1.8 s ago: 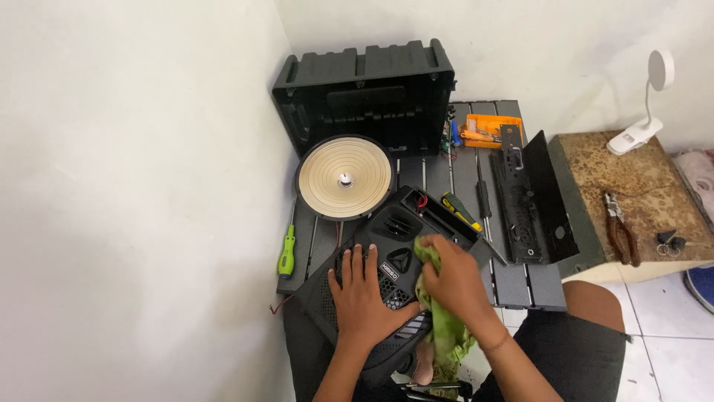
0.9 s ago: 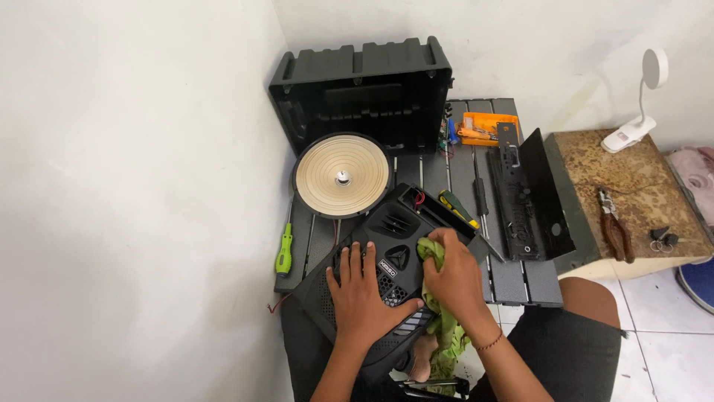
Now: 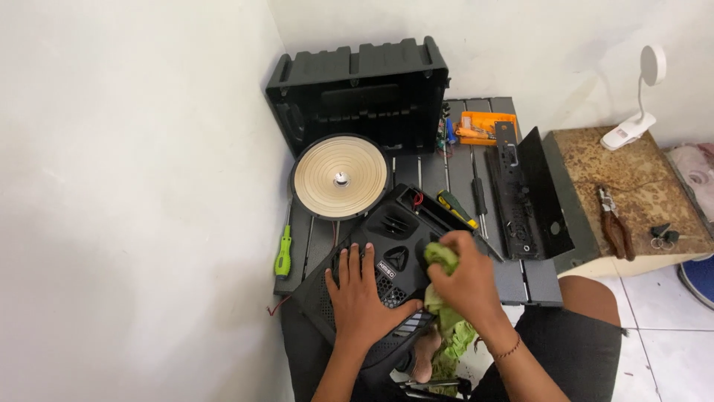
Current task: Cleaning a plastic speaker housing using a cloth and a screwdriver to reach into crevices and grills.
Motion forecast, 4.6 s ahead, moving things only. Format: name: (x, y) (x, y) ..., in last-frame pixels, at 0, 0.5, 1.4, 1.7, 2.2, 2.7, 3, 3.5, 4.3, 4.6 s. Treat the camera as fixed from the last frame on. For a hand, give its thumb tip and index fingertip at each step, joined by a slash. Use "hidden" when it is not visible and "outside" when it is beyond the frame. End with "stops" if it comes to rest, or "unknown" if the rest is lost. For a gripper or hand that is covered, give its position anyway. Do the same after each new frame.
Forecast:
green cloth: (440, 299) (470, 288) (467, 295) (469, 295) (412, 267) (414, 270) (413, 270) (414, 266) (421, 266) (422, 266)
right hand: (438, 267)/(443, 243) (485, 248)/(501, 231) (478, 250)/(492, 243) (472, 260)/(488, 253) (383, 229)/(385, 219) (391, 232)/(378, 220) (393, 232)/(379, 216) (387, 228)/(385, 210) (391, 230)/(380, 214) (390, 229)/(381, 216)

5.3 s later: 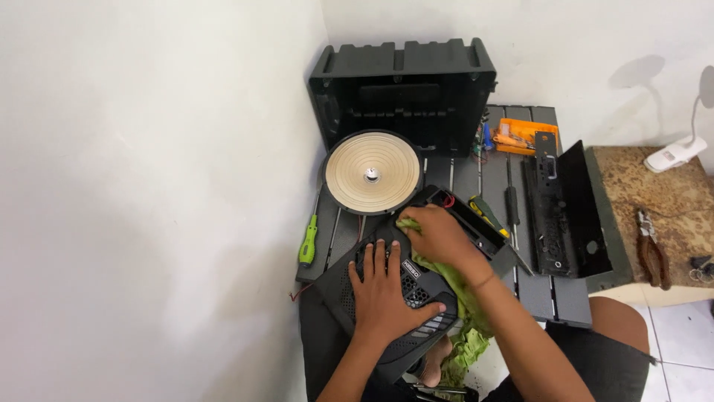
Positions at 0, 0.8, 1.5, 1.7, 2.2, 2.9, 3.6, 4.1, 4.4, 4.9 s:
green cloth: (451, 277) (463, 298) (469, 292) (466, 289) (468, 290) (460, 280) (457, 274) (467, 283) (464, 285) (458, 285)
right hand: (412, 233)/(404, 223) (428, 253)/(419, 233) (429, 239)/(425, 237) (422, 229)/(414, 227) (412, 228)/(412, 227) (418, 225)/(421, 225) (411, 225)/(409, 220) (423, 235)/(432, 234) (420, 231)/(425, 223) (410, 248)/(423, 210)

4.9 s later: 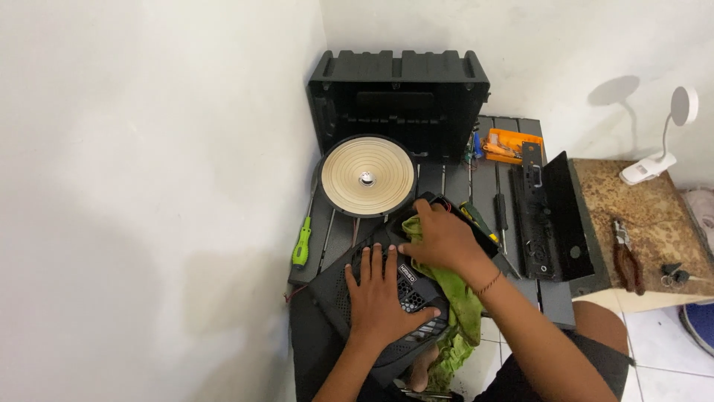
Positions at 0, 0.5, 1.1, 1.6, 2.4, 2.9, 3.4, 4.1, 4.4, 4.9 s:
black plastic speaker grille panel: (403, 284) (403, 283) (401, 284) (402, 284) (398, 281) (393, 282) (379, 303) (423, 326) (409, 305) (397, 297)
green cloth: (453, 286) (447, 287) (444, 285) (449, 273) (466, 303) (474, 316) (485, 338) (512, 374) (511, 372) (494, 379)
left hand: (437, 311)/(391, 250) (438, 311)/(389, 249) (436, 311)/(389, 249) (438, 312)/(389, 249) (347, 341)/(355, 305) (335, 331)/(354, 313) (325, 355)/(323, 327) (369, 386)/(354, 390) (338, 353)/(338, 364) (317, 335)/(306, 314)
right hand: (407, 250)/(420, 212) (416, 236)/(416, 225) (412, 231)/(407, 213) (418, 229)/(422, 211) (456, 282)/(464, 262) (473, 294)/(480, 277) (501, 308)/(503, 292) (550, 307)/(516, 304) (532, 315)/(514, 304) (493, 324)/(482, 318)

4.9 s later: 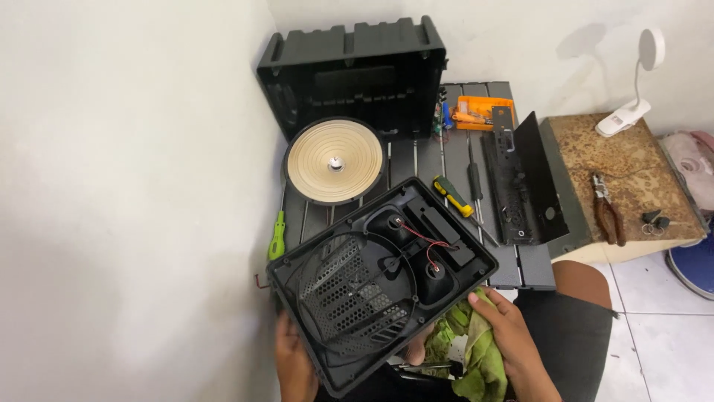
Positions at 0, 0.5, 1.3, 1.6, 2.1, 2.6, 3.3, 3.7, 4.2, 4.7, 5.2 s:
green cloth: (481, 352) (489, 349) (460, 356) (465, 357) (459, 352) (476, 243) (445, 233) (454, 246) (446, 248) (476, 249) (466, 237)
left hand: (303, 329)/(292, 309) (288, 320)/(299, 302) (432, 390)/(432, 380) (424, 388)/(429, 369) (452, 381)/(466, 345) (445, 339)/(426, 300) (427, 323)/(409, 323) (427, 325)/(410, 321) (426, 324)/(412, 315) (424, 333)/(410, 323) (427, 328)/(409, 321)
right hand: (476, 298)/(465, 293) (505, 323)/(487, 302) (487, 350)/(499, 342) (498, 335)/(490, 327) (449, 368)/(455, 321) (485, 253)/(478, 214) (440, 247)/(435, 213) (443, 250)/(444, 235) (454, 256)/(437, 233) (472, 243)/(475, 217) (459, 218)/(444, 199)

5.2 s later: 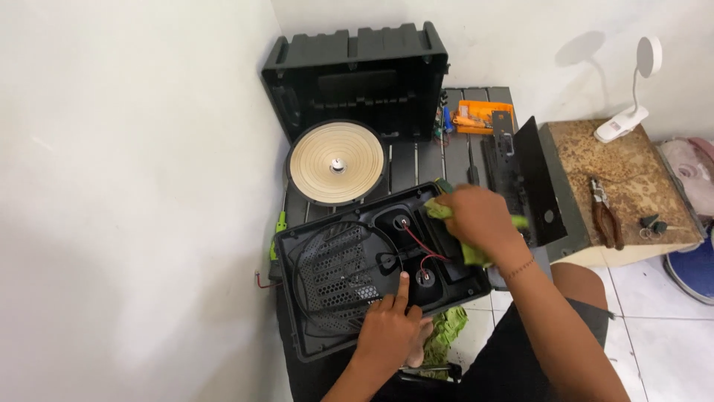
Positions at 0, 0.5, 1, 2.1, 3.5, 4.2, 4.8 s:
green cloth: (463, 237) (452, 228) (470, 274) (449, 277) (441, 274) (457, 238) (436, 279)
right hand: (456, 218)/(441, 199) (459, 217)/(431, 197) (483, 281)/(460, 257) (469, 282)/(461, 273) (423, 259)/(404, 254) (425, 274)/(415, 273) (457, 290)/(426, 282)

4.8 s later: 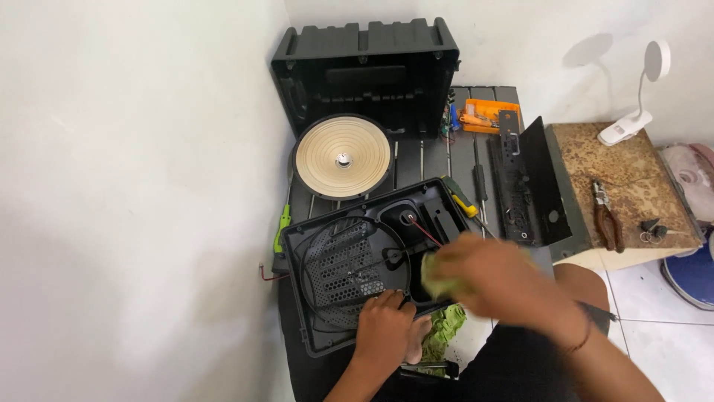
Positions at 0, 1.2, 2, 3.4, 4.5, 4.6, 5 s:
green cloth: (443, 277) (447, 295) (446, 285) (493, 297) (484, 268) (475, 263) (474, 283)
left hand: (423, 326)/(409, 316) (423, 319)/(406, 310) (423, 318)/(407, 314) (421, 318)/(403, 309) (445, 322)/(416, 311) (435, 319)/(411, 307) (442, 317)/(408, 309)
right hand: (463, 288)/(433, 279) (454, 300)/(446, 292) (456, 294)/(445, 283) (497, 289)/(492, 263) (486, 244)/(488, 222) (462, 231)/(465, 208) (468, 248)/(485, 251)

